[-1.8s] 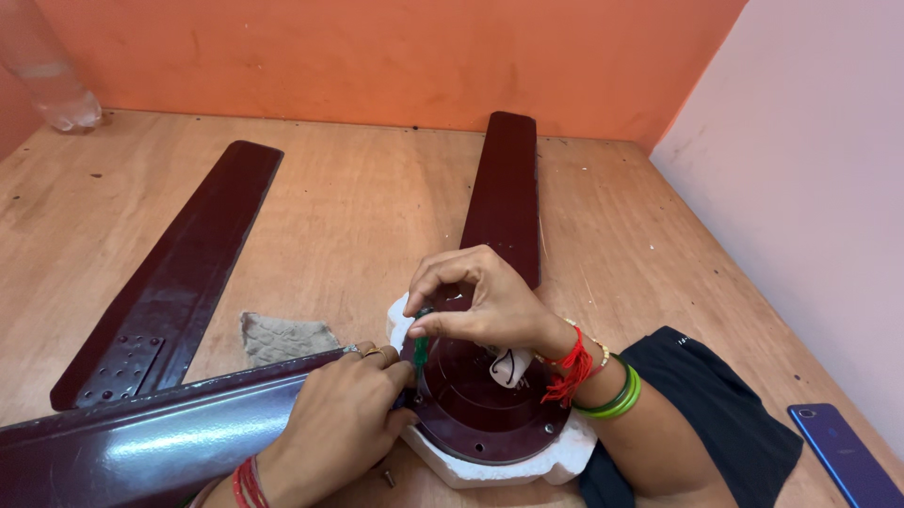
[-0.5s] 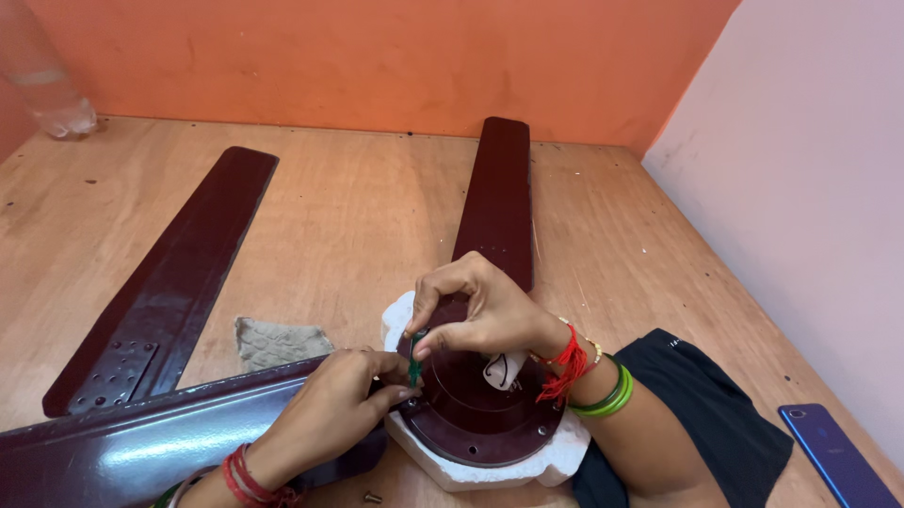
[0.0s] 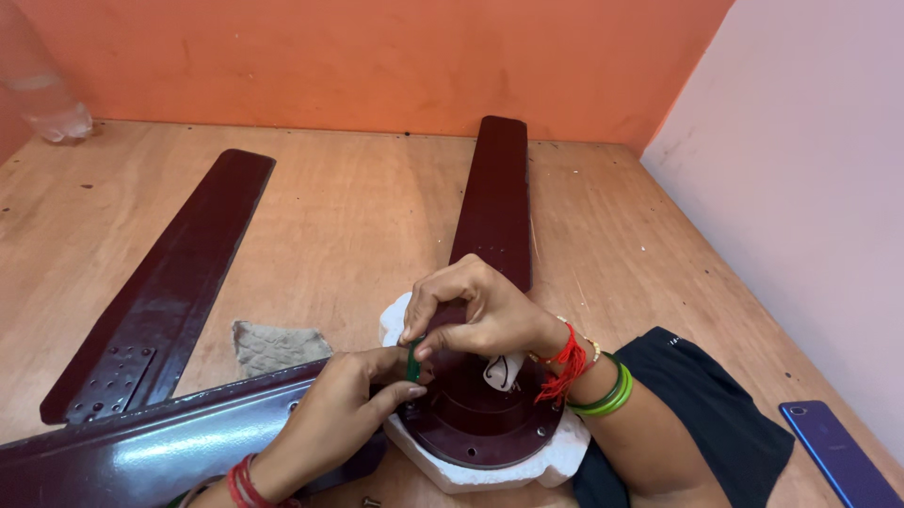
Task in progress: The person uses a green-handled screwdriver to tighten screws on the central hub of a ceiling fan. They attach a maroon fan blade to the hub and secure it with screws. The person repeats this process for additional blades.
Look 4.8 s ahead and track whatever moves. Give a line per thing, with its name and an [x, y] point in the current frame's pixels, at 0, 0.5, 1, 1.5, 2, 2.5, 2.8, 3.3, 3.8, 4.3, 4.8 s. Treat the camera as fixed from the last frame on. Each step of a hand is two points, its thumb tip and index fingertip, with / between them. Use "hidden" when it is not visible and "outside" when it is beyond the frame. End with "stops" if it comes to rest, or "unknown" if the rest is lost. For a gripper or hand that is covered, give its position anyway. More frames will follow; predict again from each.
right hand: [423, 353]/[417, 340] [421, 373]/[418, 345] [417, 375]/[428, 344] [421, 363]/[405, 349] [418, 397]/[410, 354] [415, 379]/[411, 342] [412, 379]/[411, 345] [412, 373]/[403, 357] [412, 374]/[406, 347] [407, 373]/[411, 337] [412, 374]/[411, 353]

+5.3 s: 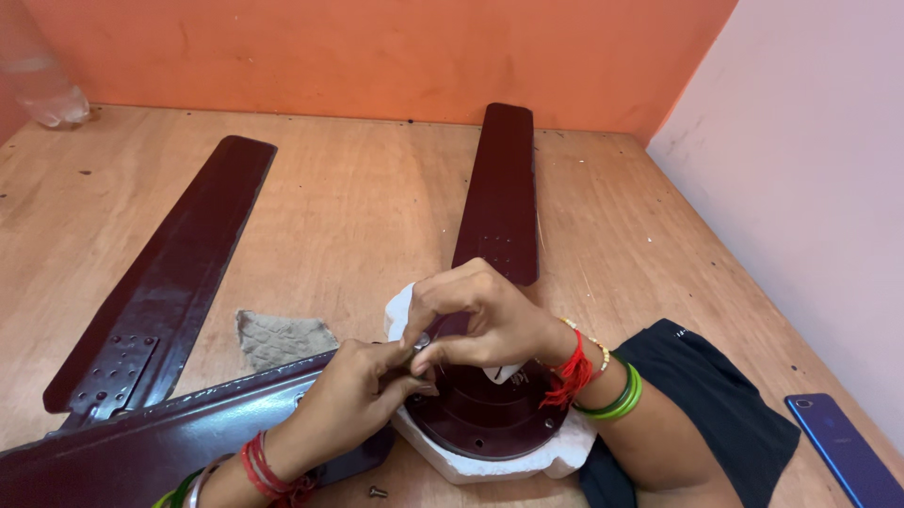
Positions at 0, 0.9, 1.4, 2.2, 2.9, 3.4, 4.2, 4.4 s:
green-handled screwdriver: [420, 358] [416, 370] [414, 361] [413, 356] [421, 372] [418, 377] [409, 342] [411, 346]
left hand: [421, 383]/[429, 373] [428, 395]/[433, 379] [414, 379]/[427, 384] [410, 379]/[423, 380] [420, 390]/[431, 384] [417, 387]/[419, 384] [410, 364]/[424, 372] [411, 366]/[420, 379]
right hand: [417, 368]/[413, 348] [426, 366]/[412, 358] [421, 373]/[414, 343] [412, 373]/[419, 338] [425, 389]/[414, 361] [425, 395]/[404, 385] [398, 358]/[393, 331] [397, 362]/[399, 328]

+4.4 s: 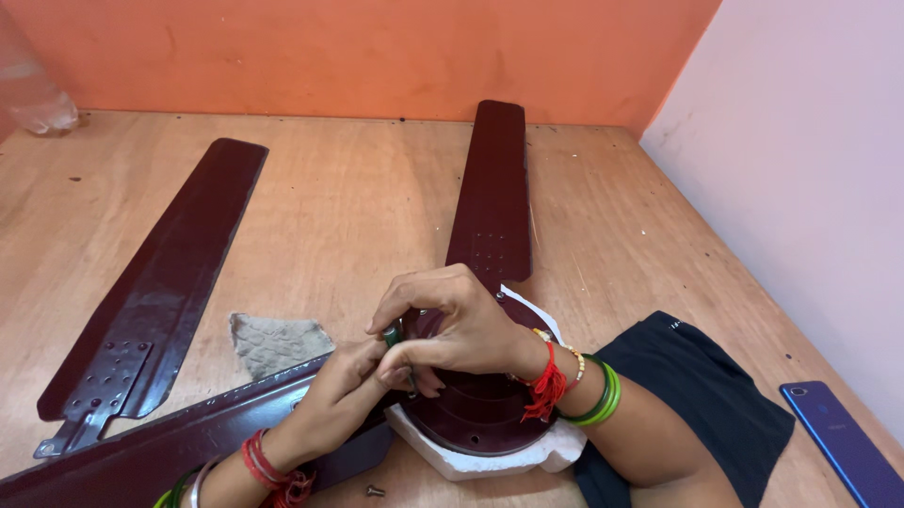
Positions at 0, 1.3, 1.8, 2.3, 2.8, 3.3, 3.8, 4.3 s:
green-handled screwdriver: [397, 347] [398, 340] [404, 352] [404, 366] [402, 373] [404, 372] [403, 367] [396, 357]
left hand: [401, 366]/[410, 378] [403, 358]/[414, 370] [402, 371]/[422, 373] [412, 392]/[423, 384] [410, 393]/[424, 386] [410, 388]/[425, 379] [411, 385]/[424, 378] [404, 373]/[425, 369]
right hand: [383, 363]/[384, 329] [387, 356]/[378, 328] [409, 374]/[378, 357] [408, 381]/[387, 368] [414, 371]/[390, 365] [406, 364]/[390, 355] [403, 366]/[391, 352] [408, 362]/[386, 344]

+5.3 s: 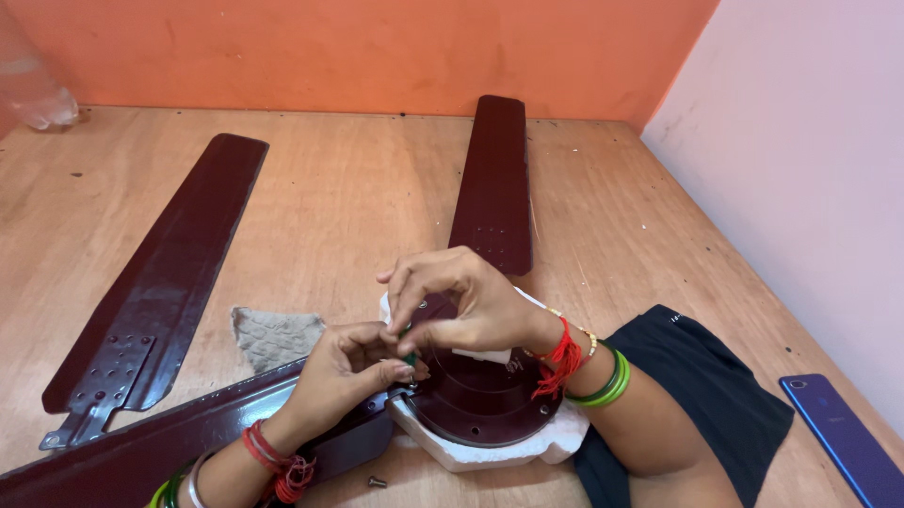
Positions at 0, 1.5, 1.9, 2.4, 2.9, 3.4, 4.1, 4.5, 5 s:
green-handled screwdriver: [408, 356] [406, 350] [411, 354] [397, 340] [405, 329] [407, 324] [416, 311] stops
left hand: [405, 365]/[412, 353] [414, 372]/[419, 360] [415, 375]/[413, 370] [404, 384]/[421, 375] [411, 375]/[422, 369] [410, 377]/[428, 359] [407, 383]/[418, 363] [404, 397]/[388, 388] [422, 486]/[408, 485]
right hand: [405, 351]/[398, 333] [398, 337]/[399, 316] [404, 342]/[400, 324] [403, 324]/[387, 305] [403, 313]/[388, 297] [399, 311]/[403, 285] [417, 298]/[410, 264] [422, 292]/[422, 257] [420, 298]/[410, 269]

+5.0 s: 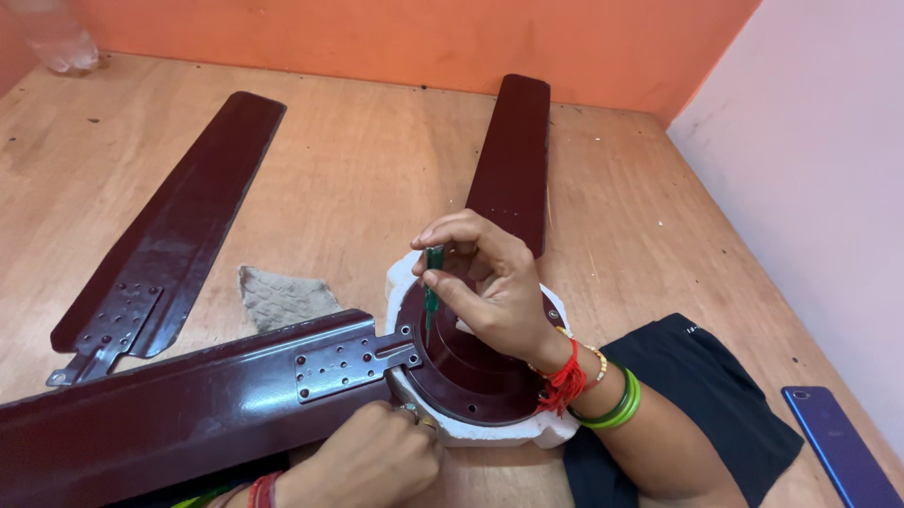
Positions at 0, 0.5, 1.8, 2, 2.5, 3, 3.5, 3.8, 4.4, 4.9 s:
maroon fan blade: [158, 413] [147, 413] [174, 196] [174, 196] [167, 199] [127, 254] stops
silver screw: [371, 450] [371, 450] [371, 450] [371, 450] [371, 450] [371, 450] [371, 450] [388, 454] [402, 386] [415, 325]
left hand: [416, 461]/[402, 459] [376, 423]/[379, 317] [85, 247]/[119, 212] [173, 228]/[130, 198] [155, 284]/[125, 258] [254, 336]/[228, 312] [381, 431]/[371, 429] [387, 437]/[378, 423] [396, 356]/[402, 355] [400, 331]/[408, 301]
right hand: [432, 275]/[425, 244] [433, 275]/[423, 250] [430, 271]/[424, 245] [431, 273]/[425, 247] [432, 275]/[424, 250] [432, 271]/[441, 227] [435, 265]/[447, 219] [434, 263]/[440, 220] [430, 276]/[427, 248] [428, 270]/[435, 237]

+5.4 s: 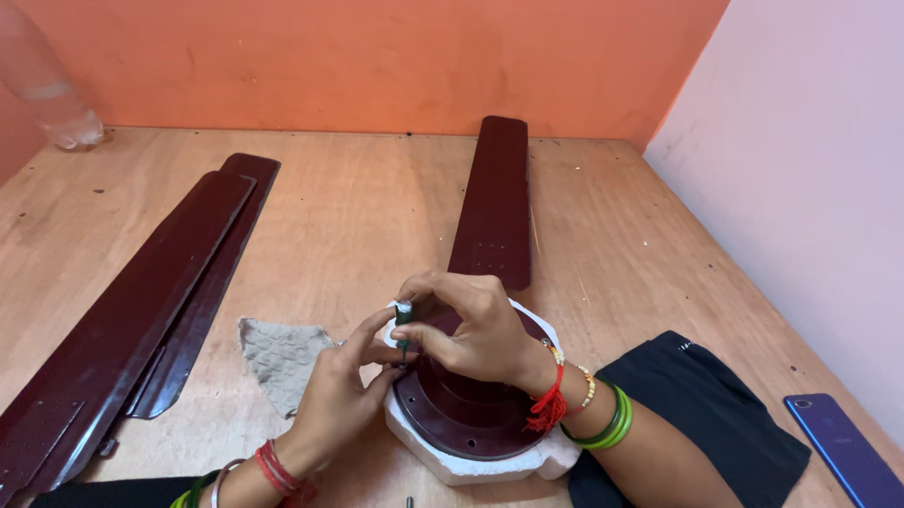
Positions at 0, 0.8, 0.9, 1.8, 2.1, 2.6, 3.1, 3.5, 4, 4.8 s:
left hand: [395, 370]/[397, 300] [394, 374]/[399, 336] [395, 373]/[400, 338] [392, 374]/[400, 347] [386, 368]/[401, 348] [380, 367]/[403, 352] [398, 364]/[406, 361] stops
right hand: [398, 329]/[404, 302] [398, 333]/[399, 305] [398, 334]/[399, 306] [401, 330]/[395, 298] [411, 327]/[384, 300] [393, 335]/[400, 301] [403, 323]/[385, 297] [402, 321]/[377, 300] [401, 325]/[386, 301] [409, 332]/[390, 294]

